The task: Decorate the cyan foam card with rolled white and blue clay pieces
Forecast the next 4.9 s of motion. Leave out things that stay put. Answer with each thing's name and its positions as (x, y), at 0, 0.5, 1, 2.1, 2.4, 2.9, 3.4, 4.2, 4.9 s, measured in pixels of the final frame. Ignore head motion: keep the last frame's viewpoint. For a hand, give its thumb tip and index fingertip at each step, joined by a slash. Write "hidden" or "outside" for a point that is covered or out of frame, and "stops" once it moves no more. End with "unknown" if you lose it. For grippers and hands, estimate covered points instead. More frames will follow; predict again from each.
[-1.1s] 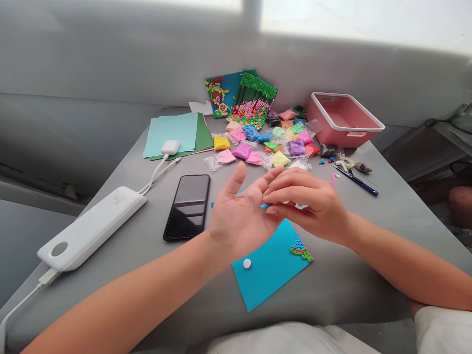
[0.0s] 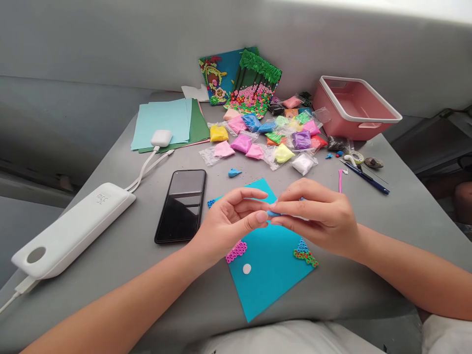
small blue clay piece: (272, 213) (271, 216) (270, 215) (270, 215) (270, 219) (270, 219) (270, 217) (245, 259) (245, 257)
left hand: (272, 212)/(266, 199) (277, 226)/(264, 208) (275, 224)/(268, 209) (272, 215)/(268, 209) (271, 215)/(270, 200) (274, 212)/(267, 195) (274, 209)/(265, 194) (228, 278)/(229, 266) (237, 273)/(230, 266)
right hand: (277, 220)/(271, 214) (275, 225)/(268, 218) (281, 220)/(270, 220) (280, 223)/(276, 223) (281, 220)/(273, 213) (275, 220)/(270, 218) (277, 217)/(271, 216) (250, 261)/(246, 258) (251, 258)/(246, 255)

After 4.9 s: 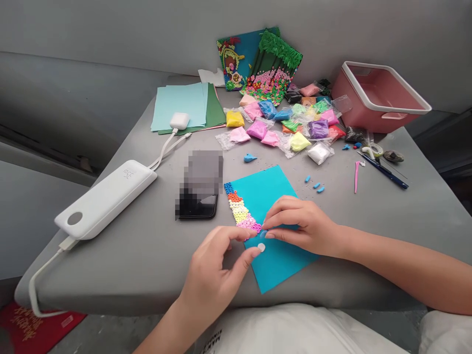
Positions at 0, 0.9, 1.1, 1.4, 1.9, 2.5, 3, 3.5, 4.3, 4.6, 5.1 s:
small blue clay piece: (263, 234) (294, 215) (288, 210) (285, 197) (281, 181) (282, 189) (284, 195) (284, 187) (285, 187) (285, 183) (286, 192)
left hand: (255, 247)/(248, 241) (261, 189)/(267, 199) (267, 152)/(307, 162) (264, 99)/(324, 105) unknown
right hand: (269, 236)/(263, 233) (292, 223)/(290, 221) (298, 207)/(285, 211) (347, 273)/(290, 201) (301, 254)/(274, 183) (298, 259)/(274, 204) (310, 258)/(280, 199) (318, 252)/(281, 191) (327, 243)/(278, 193) (317, 223)/(282, 177) (297, 192)/(286, 181)

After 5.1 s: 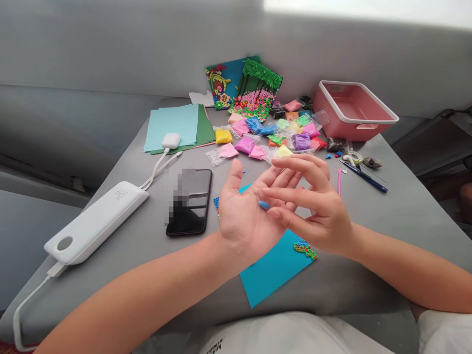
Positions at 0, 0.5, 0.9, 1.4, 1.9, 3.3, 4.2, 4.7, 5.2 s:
small blue clay piece: (264, 206) (270, 206) (266, 222) (263, 238) (256, 255) stops
left hand: (241, 156)/(288, 155) (249, 163)/(272, 172) (262, 228)/(254, 205) (260, 236)/(256, 214) (245, 269)/(244, 264) (244, 262)/(246, 264) (246, 263)/(256, 259) (239, 262)/(255, 260) (259, 223)/(262, 217)
right hand: (272, 206)/(262, 196) (275, 210)/(265, 209) (262, 230)/(256, 230) (270, 241)/(264, 240) (262, 255)/(256, 254) (260, 253)/(253, 250) (271, 227)/(265, 226) (303, 175)/(298, 174) (307, 202)/(308, 199)

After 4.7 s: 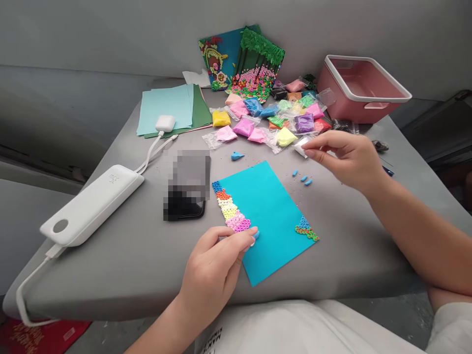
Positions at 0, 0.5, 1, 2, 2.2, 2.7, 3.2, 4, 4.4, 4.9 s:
small blue clay piece: (308, 183) (309, 183) (306, 163) (276, 169) hidden hidden hidden hidden hidden (249, 193)
left hand: (238, 244)/(255, 241) (258, 203)/(262, 198) (274, 152)/(274, 158) (249, 148)/(251, 150) (247, 150)/(251, 150) (239, 145)/(268, 151) (219, 143)/(264, 140) (222, 144)/(263, 144) (222, 148)/(265, 148) (213, 145)/(256, 142)
right hand: (306, 154)/(301, 154) (309, 185)/(310, 182) (306, 170)/(292, 155) (281, 173)/(271, 174) (281, 175)/(272, 177) (273, 188)/(270, 188) (253, 221)/(239, 195) (255, 236)/(238, 186) (258, 237)/(239, 194) (262, 234)/(245, 191)

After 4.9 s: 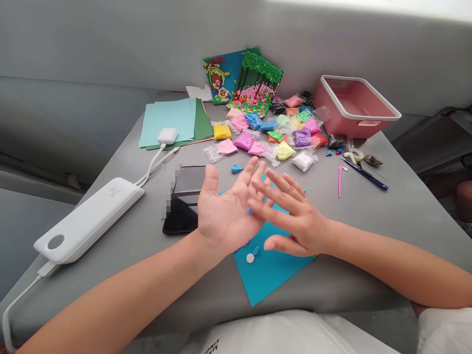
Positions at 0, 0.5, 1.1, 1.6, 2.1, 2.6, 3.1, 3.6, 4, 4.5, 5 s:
left hand: (216, 163)/(257, 158) (215, 162)/(257, 158) (214, 162)/(257, 158) (226, 166)/(268, 165) (244, 176)/(284, 178) (222, 162)/(265, 160) (220, 163)/(260, 159) (222, 162)/(259, 161) (218, 161)/(258, 158) stops
right hand: (263, 253)/(246, 208) (259, 256)/(242, 212) (258, 255)/(242, 212) (260, 226)/(248, 211) (256, 229)/(251, 217) (255, 260)/(243, 198) (259, 281)/(240, 218) (252, 269)/(237, 214) (256, 261)/(239, 209) (260, 261)/(241, 220) (261, 256)/(239, 215)

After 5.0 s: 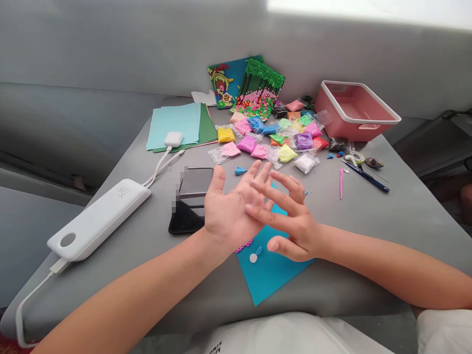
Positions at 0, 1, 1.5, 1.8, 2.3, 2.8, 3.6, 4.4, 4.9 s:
small blue clay piece: hidden hidden (254, 210) (256, 213) (262, 209) (259, 226) (254, 248) stops
left hand: (221, 163)/(260, 159) (224, 163)/(265, 160) (233, 166)/(280, 167) (237, 170)/(283, 171) (246, 164)/(278, 172) (273, 211)/(272, 200) (224, 254)/(225, 231) (235, 276)/(243, 254) (235, 276)/(243, 256)
right hand: (265, 254)/(244, 215) (269, 255)/(246, 213) (264, 217)/(253, 201) (260, 217)/(253, 209) (268, 211)/(262, 211) (273, 209)/(265, 211) (255, 248)/(249, 248) (255, 250)/(249, 250) (257, 249)/(250, 244)

